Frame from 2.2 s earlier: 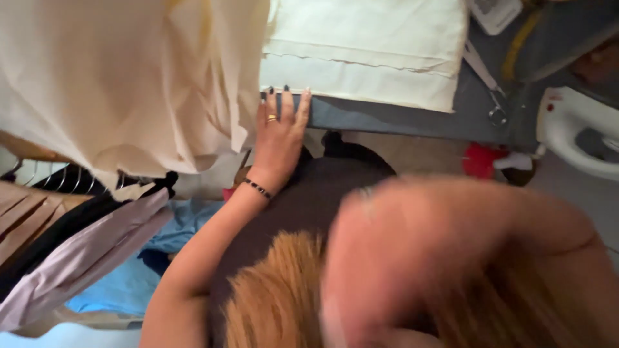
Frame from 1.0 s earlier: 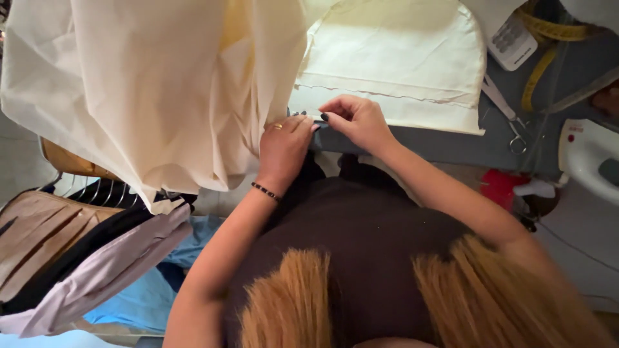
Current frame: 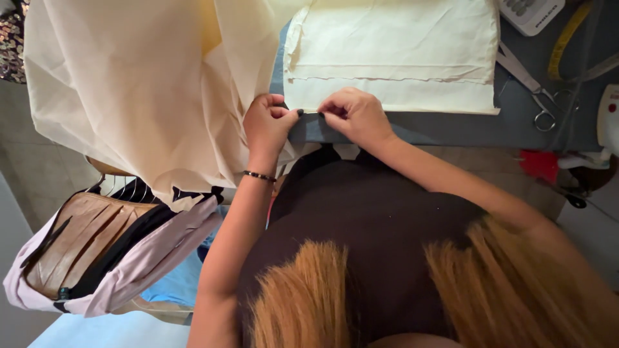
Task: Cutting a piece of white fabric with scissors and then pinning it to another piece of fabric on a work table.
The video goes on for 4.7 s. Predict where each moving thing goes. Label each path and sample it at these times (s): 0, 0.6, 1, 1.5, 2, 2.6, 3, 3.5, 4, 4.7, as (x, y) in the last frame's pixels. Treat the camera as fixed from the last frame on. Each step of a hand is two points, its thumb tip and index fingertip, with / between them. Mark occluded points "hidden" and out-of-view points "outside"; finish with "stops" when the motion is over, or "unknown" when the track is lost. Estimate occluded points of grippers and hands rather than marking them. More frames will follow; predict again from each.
white folded fabric piece: (392, 56) (392, 55) (389, 58) (391, 60) (390, 61) (388, 61) (388, 70) stops
left hand: (298, 113)/(284, 103) (294, 111)/(292, 107) (294, 111)/(289, 105) (306, 114)/(300, 105) (307, 114)/(301, 102) (318, 121)/(322, 105) (361, 117)/(364, 116) (360, 113)/(357, 116) (358, 112)/(354, 114) (338, 104)/(335, 109)
right hand: (324, 113)/(321, 109) (325, 113)/(321, 108) (325, 114)/(322, 110) (324, 114)/(320, 110) (323, 115)/(321, 110) (390, 114)/(387, 112) (391, 120)/(393, 117) (378, 124)/(379, 124) (369, 118)/(373, 114) (376, 111)/(386, 111)

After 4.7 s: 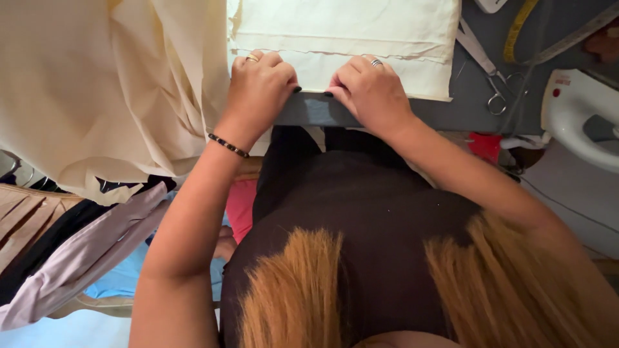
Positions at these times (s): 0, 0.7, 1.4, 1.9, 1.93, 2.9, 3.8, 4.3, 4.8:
white folded fabric piece: (342, 46) (344, 38) (340, 44) (340, 45) (340, 45) (338, 39) (338, 30) (339, 38) (341, 39)
left hand: (289, 79)/(287, 85) (310, 124)/(298, 89) (348, 130)/(336, 92) (351, 131)/(337, 91) (352, 131)/(337, 90) (360, 133)/(353, 90) (360, 134)/(358, 93) (364, 136)/(376, 92) (363, 139)/(387, 94)
right hand: (332, 89)/(342, 89) (332, 83)/(347, 89) (359, 90)/(358, 87) (359, 93)/(367, 90) (360, 92)/(367, 90) (369, 87)/(371, 85) (381, 93)/(387, 90) (401, 98)/(405, 93) (407, 98)/(412, 94)

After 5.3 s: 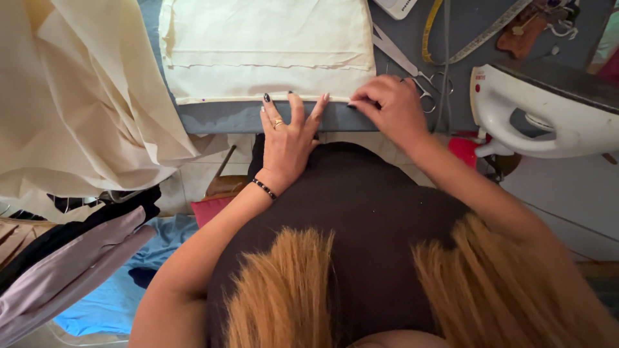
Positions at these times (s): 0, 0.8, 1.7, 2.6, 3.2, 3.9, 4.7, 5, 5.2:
blue-headed sewing pin: (382, 70) (382, 70) (382, 70) (378, 66) (352, 81) (341, 98) stops
left hand: (313, 143)/(326, 95) (306, 114)/(344, 97) (304, 117)/(349, 94) (307, 120)/(352, 98) (308, 122)/(354, 98) (303, 106)/(309, 96) (310, 98)/(313, 94) (319, 97)/(323, 91) (319, 97)/(323, 92)
right hand: (352, 104)/(355, 100) (364, 94)/(372, 93) (373, 105)/(369, 107) (384, 63)/(386, 65) (361, 82)/(363, 80) (352, 98)/(347, 96) stops

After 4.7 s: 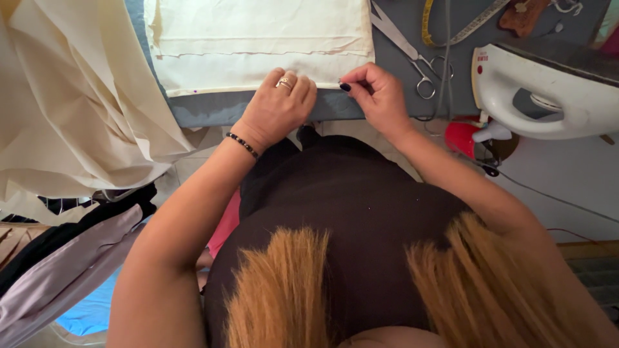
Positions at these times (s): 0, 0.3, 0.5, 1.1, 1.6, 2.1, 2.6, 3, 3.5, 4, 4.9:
blue-headed sewing pin: (339, 83) (338, 84) (338, 83) (336, 82) (331, 88) (329, 86) (326, 89) (326, 89) (326, 89) (326, 89) hidden
left hand: (306, 85)/(310, 81) (316, 84)/(319, 77) (315, 83)/(319, 79) (325, 80)/(323, 83) (321, 85)/(318, 87) (322, 87)/(320, 89) (307, 96)/(306, 93) (287, 106)/(292, 96) (264, 125)/(254, 98) (239, 108)/(237, 99) (222, 100)/(214, 103)
right hand: (345, 84)/(344, 83) (347, 84)/(345, 83) (346, 83)/(344, 82) (344, 84)/(342, 83) (342, 91)/(337, 88) (341, 86)/(341, 82) (347, 91)/(348, 84) (355, 87)/(358, 88) (359, 91)/(360, 87) (358, 94)/(363, 91) (258, 104)/(265, 99)

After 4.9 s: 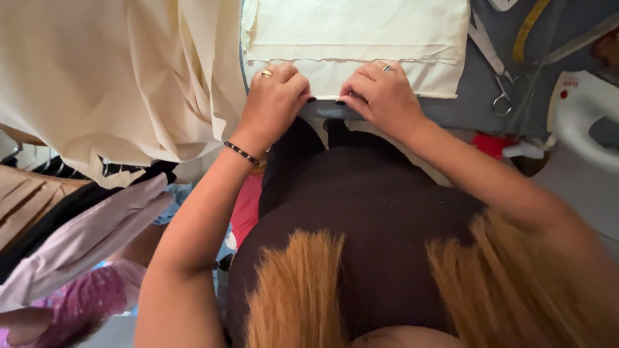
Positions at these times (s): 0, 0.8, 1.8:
left hand: (304, 90)/(298, 92) (324, 96)/(324, 93) (322, 91)/(310, 93)
right hand: (340, 99)/(349, 96) (345, 100)/(347, 92) (355, 89)/(352, 94)

